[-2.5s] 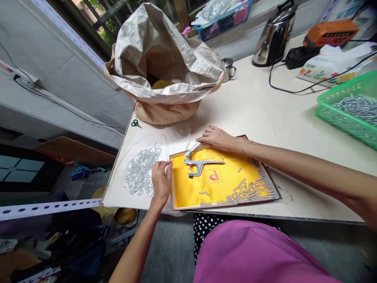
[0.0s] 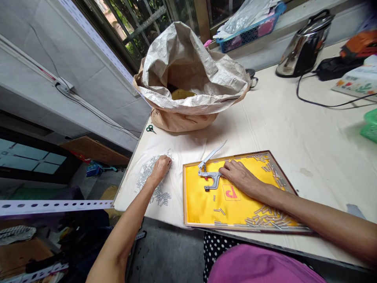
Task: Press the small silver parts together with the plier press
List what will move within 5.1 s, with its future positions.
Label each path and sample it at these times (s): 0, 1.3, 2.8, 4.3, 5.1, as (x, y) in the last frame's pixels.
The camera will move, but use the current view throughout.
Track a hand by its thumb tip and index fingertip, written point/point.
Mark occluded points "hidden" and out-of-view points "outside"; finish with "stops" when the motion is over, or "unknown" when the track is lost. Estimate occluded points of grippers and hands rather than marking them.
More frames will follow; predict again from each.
silver plier press: (214, 174) (213, 173) (214, 172) (216, 182) (216, 181)
left hand: (169, 162)/(171, 164) (211, 180)/(207, 183) (208, 180)/(204, 182) (211, 161)/(213, 159) (172, 159)/(174, 160)
right hand: (225, 174)/(223, 175) (224, 174)/(222, 174) (222, 169)/(216, 156) (234, 182)/(229, 185) (233, 182)/(230, 185)

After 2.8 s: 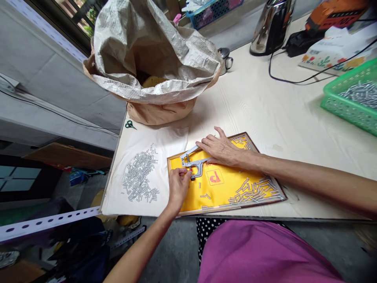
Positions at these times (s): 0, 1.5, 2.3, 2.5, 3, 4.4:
silver plier press: (197, 162) (200, 171) stops
left hand: (192, 170)/(189, 173) (193, 151)/(195, 149) (156, 154)/(158, 155) (156, 154)/(158, 154) (158, 153)/(160, 155) (199, 179)/(191, 182)
right hand: (205, 157)/(197, 145) (216, 168)/(213, 172) (216, 168)/(214, 171) (216, 168)/(213, 171) stops

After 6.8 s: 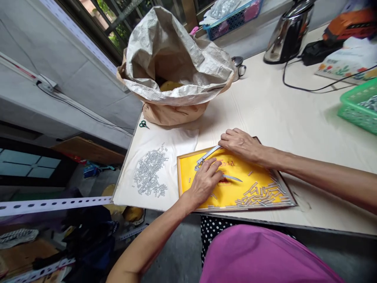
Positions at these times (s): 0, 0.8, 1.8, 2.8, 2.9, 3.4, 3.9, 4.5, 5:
left hand: (221, 178)/(223, 177) (166, 149)/(166, 149) (162, 151)/(165, 151) (191, 176)/(194, 177) (195, 174)/(195, 175) (204, 174)/(200, 177) stops
right hand: (223, 146)/(224, 148) (221, 172)/(220, 172) (222, 168)/(217, 169) (222, 167)/(217, 167) (221, 167)/(218, 166) (221, 168)/(217, 166) (221, 168)/(217, 167) (221, 169)/(209, 145) (219, 166)/(210, 146)

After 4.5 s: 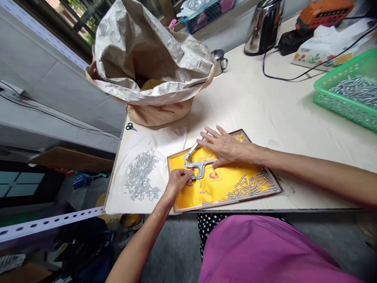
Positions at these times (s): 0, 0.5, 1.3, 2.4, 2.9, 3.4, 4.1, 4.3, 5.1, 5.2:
silver plier press: (200, 163) (199, 163) (203, 158) hidden hidden (217, 142) (213, 148) (210, 156) (198, 166) (199, 163)
shallow yellow tray: (220, 173) (220, 173) (220, 173) (216, 174) (191, 174) (224, 180) (221, 178) (219, 177) stops
left hand: (197, 171)/(193, 175) (196, 171)/(193, 177) (203, 162)/(203, 156) (177, 185)/(171, 176) (171, 197)/(170, 183) (160, 191)/(165, 177) (167, 191)/(169, 182) (162, 184)/(163, 179) (155, 166)/(159, 167) (155, 164)/(159, 166)
right hand: (211, 165)/(198, 142) (210, 162)/(199, 143) (211, 156)/(209, 160) unknown

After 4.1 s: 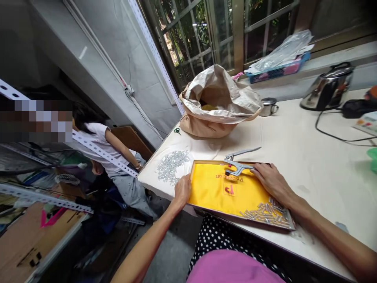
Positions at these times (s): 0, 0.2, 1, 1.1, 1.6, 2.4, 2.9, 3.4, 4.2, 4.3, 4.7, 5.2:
silver plier press: (239, 166) (234, 171) (220, 175) (222, 174) (223, 174) (222, 174) (222, 173) (223, 173) (222, 174) (222, 174) (223, 172) (230, 171)
left hand: (189, 180)/(192, 176) (187, 174)/(188, 172) (186, 161)/(188, 164) (186, 160)/(188, 163) (187, 161)/(188, 162) (217, 175)/(212, 179) (218, 178)/(214, 181) (219, 177)/(215, 181) (218, 177)/(215, 181) (218, 177)/(215, 181) (219, 177)/(214, 170) (229, 175)/(232, 165)
right hand: (252, 170)/(251, 172) (248, 174)/(248, 176) (232, 174)/(236, 180) (233, 175)/(237, 180) (232, 175)/(235, 177) (233, 173)/(235, 175) (234, 173)/(233, 175) (231, 177)/(230, 168) (229, 175)/(223, 155) (229, 174)/(223, 156) (230, 173)/(229, 162) (238, 170)/(233, 171)

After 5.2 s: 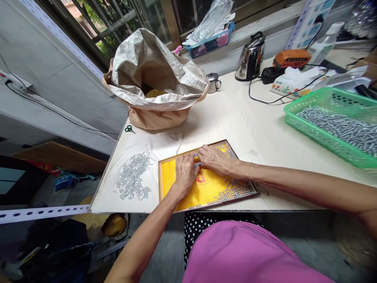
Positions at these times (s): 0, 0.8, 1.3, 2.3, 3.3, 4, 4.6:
silver plier press: (197, 161) (199, 166) (192, 170) (189, 168) stops
left hand: (197, 166)/(197, 155) (201, 173)/(203, 165) (187, 171)/(187, 168) (166, 167)/(167, 168) (185, 175)/(183, 180) (184, 175)/(183, 180) (185, 175)/(179, 167)
right hand: (203, 158)/(199, 160) (203, 153)/(205, 153) (194, 152)/(198, 151) (200, 165)/(200, 168) (199, 164)/(198, 167) (196, 167)/(186, 149) (193, 161)/(191, 155)

